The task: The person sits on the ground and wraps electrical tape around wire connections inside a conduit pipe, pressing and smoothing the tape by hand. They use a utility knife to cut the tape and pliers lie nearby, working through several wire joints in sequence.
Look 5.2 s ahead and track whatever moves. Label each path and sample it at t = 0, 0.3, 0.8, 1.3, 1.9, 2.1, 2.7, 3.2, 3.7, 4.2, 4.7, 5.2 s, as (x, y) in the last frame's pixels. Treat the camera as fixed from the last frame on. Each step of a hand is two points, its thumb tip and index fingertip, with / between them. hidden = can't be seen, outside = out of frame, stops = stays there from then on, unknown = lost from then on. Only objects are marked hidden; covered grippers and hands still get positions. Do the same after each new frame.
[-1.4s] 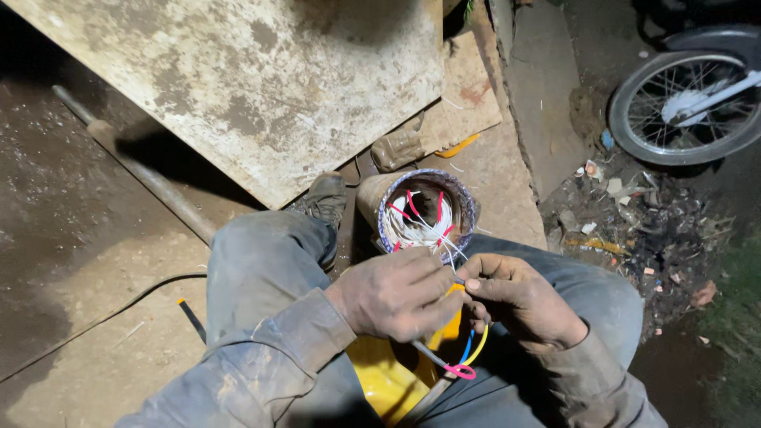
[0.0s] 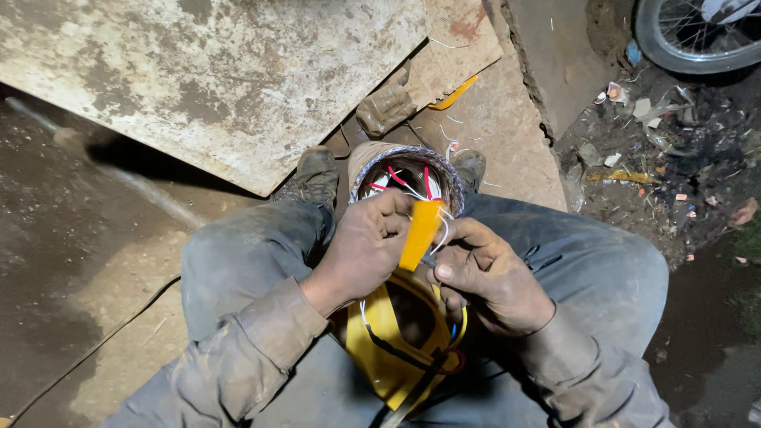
strip of yellow electrical tape: (421, 234) (416, 190) (449, 240) (430, 257) (441, 287) (448, 289) (448, 313) (427, 266) (498, 230) (469, 231) (446, 305) (434, 242)
cable with blue, yellow and red spliced wires: (457, 325) (456, 322) (456, 332) (470, 344) (474, 343) (475, 342) (478, 338) (478, 342) (475, 344) (472, 343) (477, 341) (466, 340)
left hand: (431, 235)/(429, 218) (429, 238)/(412, 215) (432, 230)/(417, 209) (412, 294)/(460, 272) (424, 290)/(430, 274) (432, 290)/(444, 272) (440, 302)/(460, 284) (462, 244)/(437, 242) (445, 245)/(465, 210) (428, 270)/(436, 259) (432, 288)/(456, 270) (446, 238)/(435, 235)
right hand: (446, 269)/(436, 239) (443, 277)/(433, 244) (437, 269)/(441, 253) (458, 285)/(460, 272) (465, 280)/(455, 279) (467, 276)/(456, 276) (467, 281)/(458, 283) (462, 271)/(474, 264) (467, 271)/(467, 253) (465, 268)/(454, 268) (477, 267)/(464, 268) (454, 268)/(461, 261)

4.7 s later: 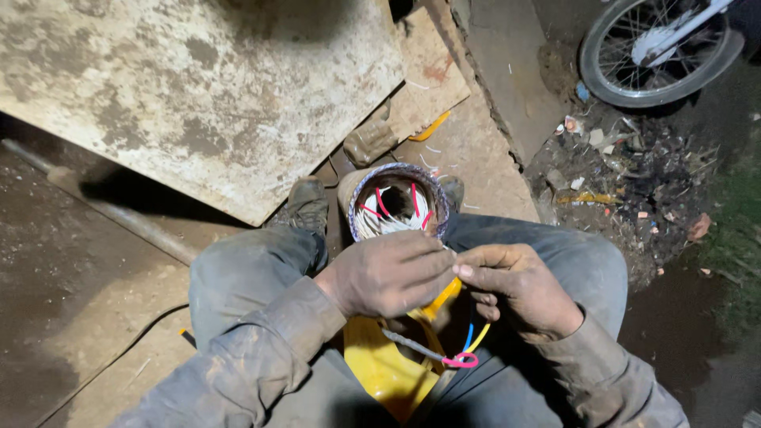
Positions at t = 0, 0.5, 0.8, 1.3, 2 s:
strip of yellow electrical tape: (444, 297) (428, 247) (432, 239) (445, 267) (451, 248)
left hand: (429, 285)/(450, 264) (438, 243)/(427, 241) (446, 237)/(435, 243) (429, 270)/(427, 258) (434, 271)/(437, 233)
right hand: (466, 269)/(455, 272) (447, 269)/(453, 262) (453, 276)/(441, 250) (457, 270)/(458, 267) (460, 271)/(454, 275)

